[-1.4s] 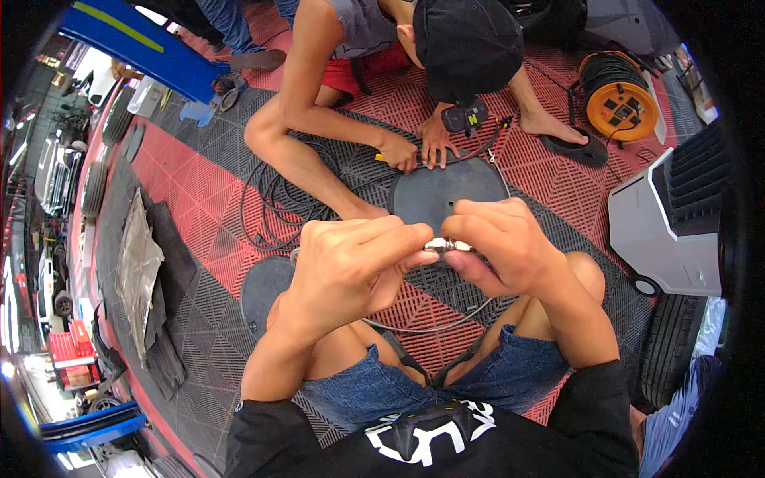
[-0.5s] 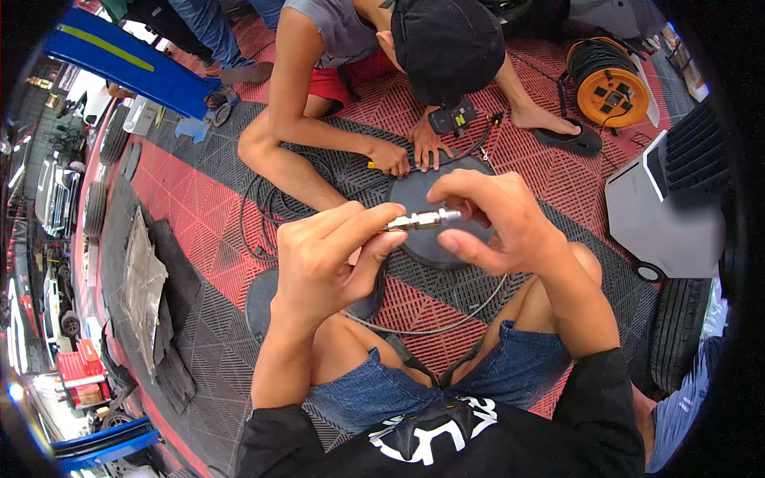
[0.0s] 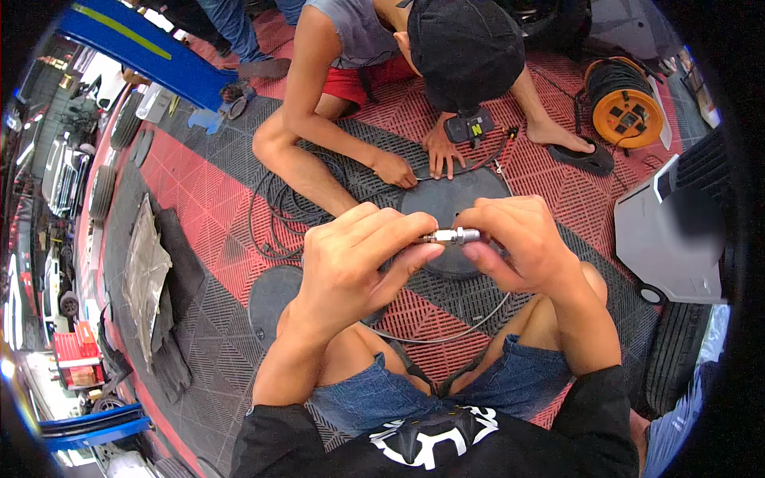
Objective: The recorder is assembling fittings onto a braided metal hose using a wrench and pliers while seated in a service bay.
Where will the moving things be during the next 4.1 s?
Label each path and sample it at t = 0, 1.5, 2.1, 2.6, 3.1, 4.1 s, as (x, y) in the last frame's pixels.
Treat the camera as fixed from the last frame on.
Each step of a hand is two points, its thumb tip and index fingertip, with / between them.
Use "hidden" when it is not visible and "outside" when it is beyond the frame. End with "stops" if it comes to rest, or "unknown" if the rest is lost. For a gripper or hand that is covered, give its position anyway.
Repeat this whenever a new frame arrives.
braided metal hose with fitting: (436, 339) (432, 347) hidden hidden hidden (39, 233)
left hand: (432, 247)/(424, 228) (336, 394)/(340, 369) unknown
right hand: (465, 246)/(466, 228) (498, 392)/(492, 389) outside/(498, 461) outside unknown

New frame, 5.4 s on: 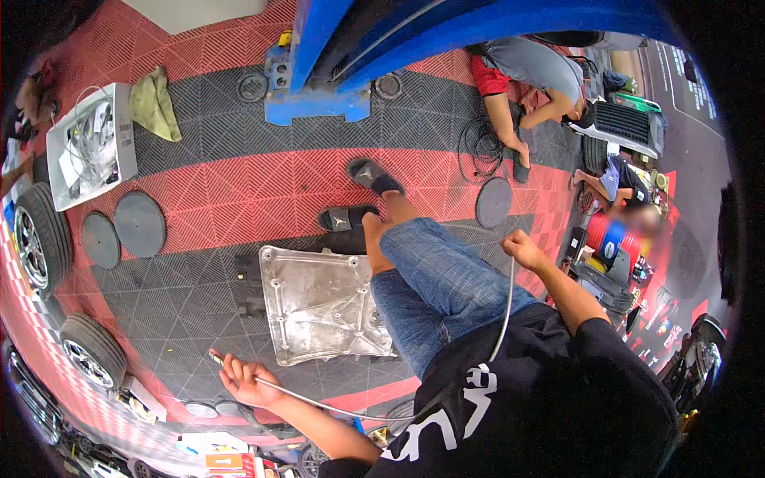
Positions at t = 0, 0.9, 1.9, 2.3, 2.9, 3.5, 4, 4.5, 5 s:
braided metal hose with fitting: (493, 356) (337, 406) (82, 391) (62, 300) (66, 209) (70, 202) (73, 205) (68, 205) (57, 212)
dark slip-joint pliers: hidden hidden (106, 116) (106, 116) (106, 116) (117, 106) (93, 102) (43, 173) (53, 187)
chrome combination wrench: hidden hidden hidden hidden hidden hidden hidden (53, 168) (64, 193)
left hand: (220, 371)/(212, 349) (144, 358)/(141, 344) (39, 362)/(35, 351) (16, 310)/(17, 304) (59, 216)/(63, 214) (62, 181)/(64, 178) (67, 179)/(68, 174) (60, 176)/(61, 169) (71, 202)/(68, 182)
right hand: (502, 242)/(512, 253) (355, 242)/(371, 250) (125, 211)/(142, 213) (131, 160)/(143, 160) (110, 144)/(117, 141) (116, 115)/(119, 101) (98, 105)/(98, 91) (58, 165)/(43, 160) (64, 193)/(59, 167)

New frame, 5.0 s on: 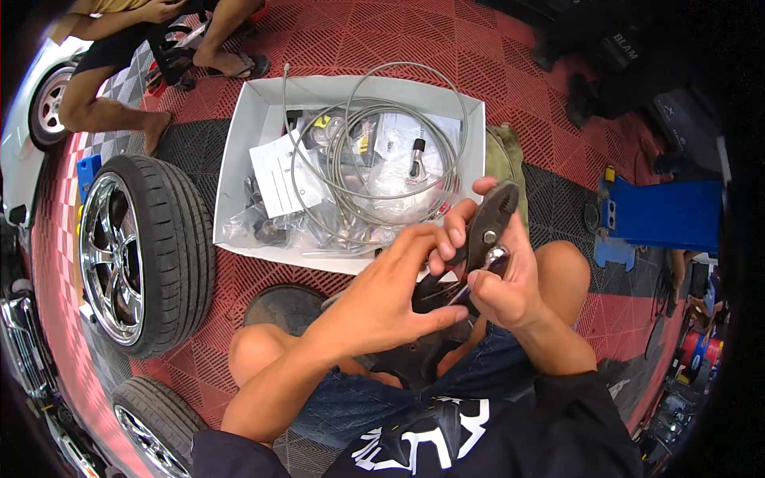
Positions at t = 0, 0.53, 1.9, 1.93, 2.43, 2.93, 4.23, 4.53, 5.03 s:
braided metal hose with fitting: (329, 300) (336, 309) (403, 328) (402, 329) (398, 334) (438, 308) (450, 328) (442, 330) (454, 339)
dark slip-joint pliers: (484, 239) (481, 266) (430, 228) (431, 229) (428, 250) (633, 179) (682, 186) (592, 218) (489, 197)
chrome combination wrench: (478, 277) (453, 282) (340, 241) (339, 242) (337, 249) (303, 259) (347, 286) (377, 271) (343, 262)
olive green rag: (504, 158) (504, 158) (504, 158) (504, 158) (504, 158) (504, 158) (629, 214) (487, 241) (450, 222)
left hand: (460, 310)/(447, 242) (449, 312)/(437, 255) (371, 234)/(348, 234) (371, 233)/(347, 235) (369, 244)/(346, 240) (341, 237)/(333, 218) (382, 271)/(375, 247) (396, 270)/(394, 237) (366, 267)/(359, 247)
right hand: (475, 277)/(469, 182) (452, 297)/(462, 212) (470, 273)/(441, 232) (471, 274)/(442, 234) (474, 271)/(438, 226) (616, 192)/(608, 162) (649, 208)/(661, 188) (506, 244)/(537, 222) (421, 270)/(443, 249)

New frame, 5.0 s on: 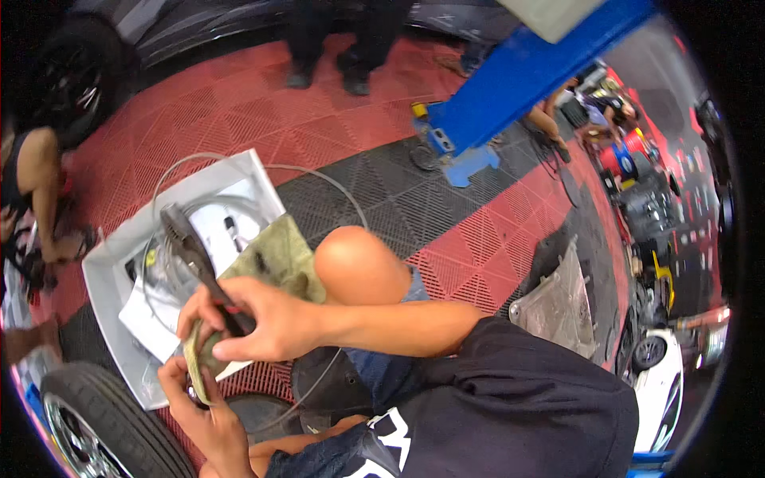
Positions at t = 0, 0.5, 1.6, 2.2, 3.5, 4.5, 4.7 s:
braided metal hose with fitting: (320, 376) (259, 407) (241, 368) (255, 371) (271, 356) (262, 380) (266, 375)
dark slip-joint pliers: (206, 272) (279, 325) (277, 295) (260, 268) (233, 264) (288, 336) (291, 336)
chrome combination wrench: (187, 376) (169, 381) hidden (213, 437) (226, 434) hidden hidden
olive green rag: (263, 281) (228, 327) (236, 331) (244, 328) (257, 322) (238, 305) (240, 302)
left hand: (203, 370)/(189, 359) (171, 351)/(183, 357) (262, 378)/(229, 384) (268, 376)/(245, 378) (281, 371)/(254, 353) (227, 355)/(210, 351) (235, 356)/(218, 353)
right hand: (221, 353)/(222, 328) (321, 343)/(274, 331) (265, 347)/(255, 323) (251, 306)/(255, 295) (238, 306)/(236, 297) (331, 354)/(290, 342) (327, 354)/(294, 341)

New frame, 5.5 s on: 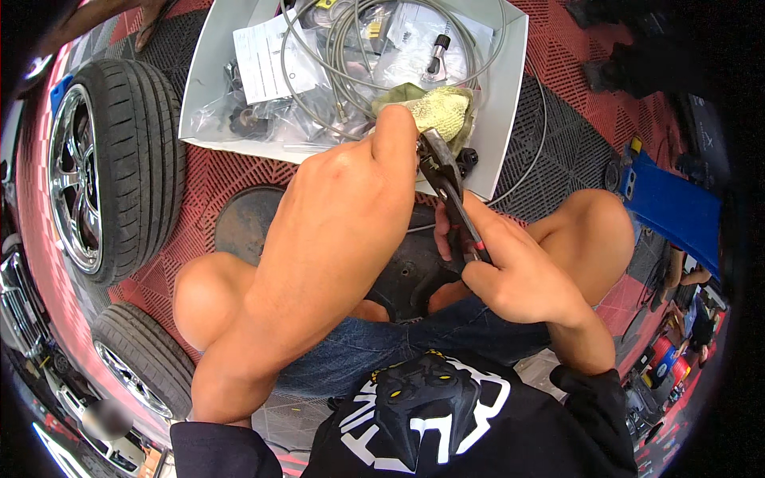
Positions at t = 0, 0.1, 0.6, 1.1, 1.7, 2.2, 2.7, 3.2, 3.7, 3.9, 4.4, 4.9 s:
braided metal hose with fitting: (421, 228) (509, 192) (419, 229) (415, 228) (415, 229) (414, 229) (414, 224) (372, 212) (364, 214) (368, 212) (292, 184) (410, 216)
dark slip-joint pliers: (452, 197) (450, 192) (465, 197) (464, 212) (464, 199) (460, 193) (483, 160) (463, 135) (445, 153) (445, 155) (443, 149) (432, 150)
chrome combination wrench: hidden hidden (413, 174) (263, 233) (347, 199) (417, 173) (346, 106) (227, 89) (252, 86) (246, 112) (443, 179) (457, 154)
olive green rag: (436, 114) (436, 113) (447, 116) (437, 116) (448, 115) (446, 112) (445, 117) (447, 99) (441, 105) stops
left hand: (400, 166)/(394, 142) (399, 165)/(393, 140) (411, 166)/(405, 145) (411, 177)/(414, 152) (402, 179)/(415, 147) (405, 168)/(407, 141) (389, 109)/(345, 96) (116, 81)/(155, 13) (154, 62)/outside (311, 139)/outside (493, 342)/(464, 388) (486, 312)/(451, 295)
right hand: (469, 265)/(450, 223) (467, 266)/(444, 226) (476, 278)/(433, 210) (469, 281)/(436, 219) (466, 281)/(435, 222) (464, 275)/(445, 238) (482, 248)/(481, 215) (462, 210)/(466, 190) (459, 222)/(454, 196) (461, 220)/(461, 193) (455, 217)/(452, 191) (456, 215)/(449, 186)

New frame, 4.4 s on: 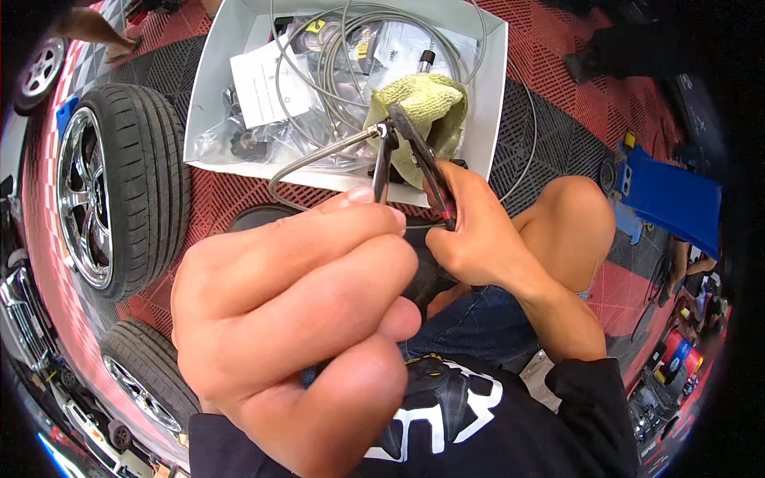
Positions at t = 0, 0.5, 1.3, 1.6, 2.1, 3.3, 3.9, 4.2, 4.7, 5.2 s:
braided metal hose with fitting: (287, 201) (395, 226) (388, 247) (324, 223) (289, 171) (294, 177) (288, 201) (287, 226) (285, 231) (268, 214)
dark slip-joint pliers: (422, 161) (412, 163) (415, 183) (426, 170) (439, 164) (437, 156) (444, 188) (436, 209) (430, 212) (443, 191)
chrome combination wrench: (380, 185) (379, 165) (229, 374) (405, 218) (438, 208) (481, 259) (239, 162) (237, 146) (234, 160) (376, 211)
olive green rag: (421, 117) (417, 117) (407, 126) (416, 124) (421, 120) (425, 123) (425, 132) (417, 141) (414, 142) (421, 133)
left hand: (448, 326)/(390, 346) (434, 295)/(358, 262) (334, 353)/(272, 217) (477, 321)/(452, 334) (486, 328)/(475, 319) (484, 372)/(517, 368) (47, 267)/(126, 70) (51, 168)/(145, 49) (52, 196)/(149, 61) (431, 462)/(445, 327)
right hand: (436, 225)/(434, 200) (437, 222)/(430, 196) (439, 236)/(429, 203) (439, 232)/(420, 197) (440, 235)/(415, 190) (450, 231)/(441, 204) (460, 250)/(459, 224) (455, 258)/(454, 229) (453, 261)/(449, 230) (457, 247)/(447, 219)

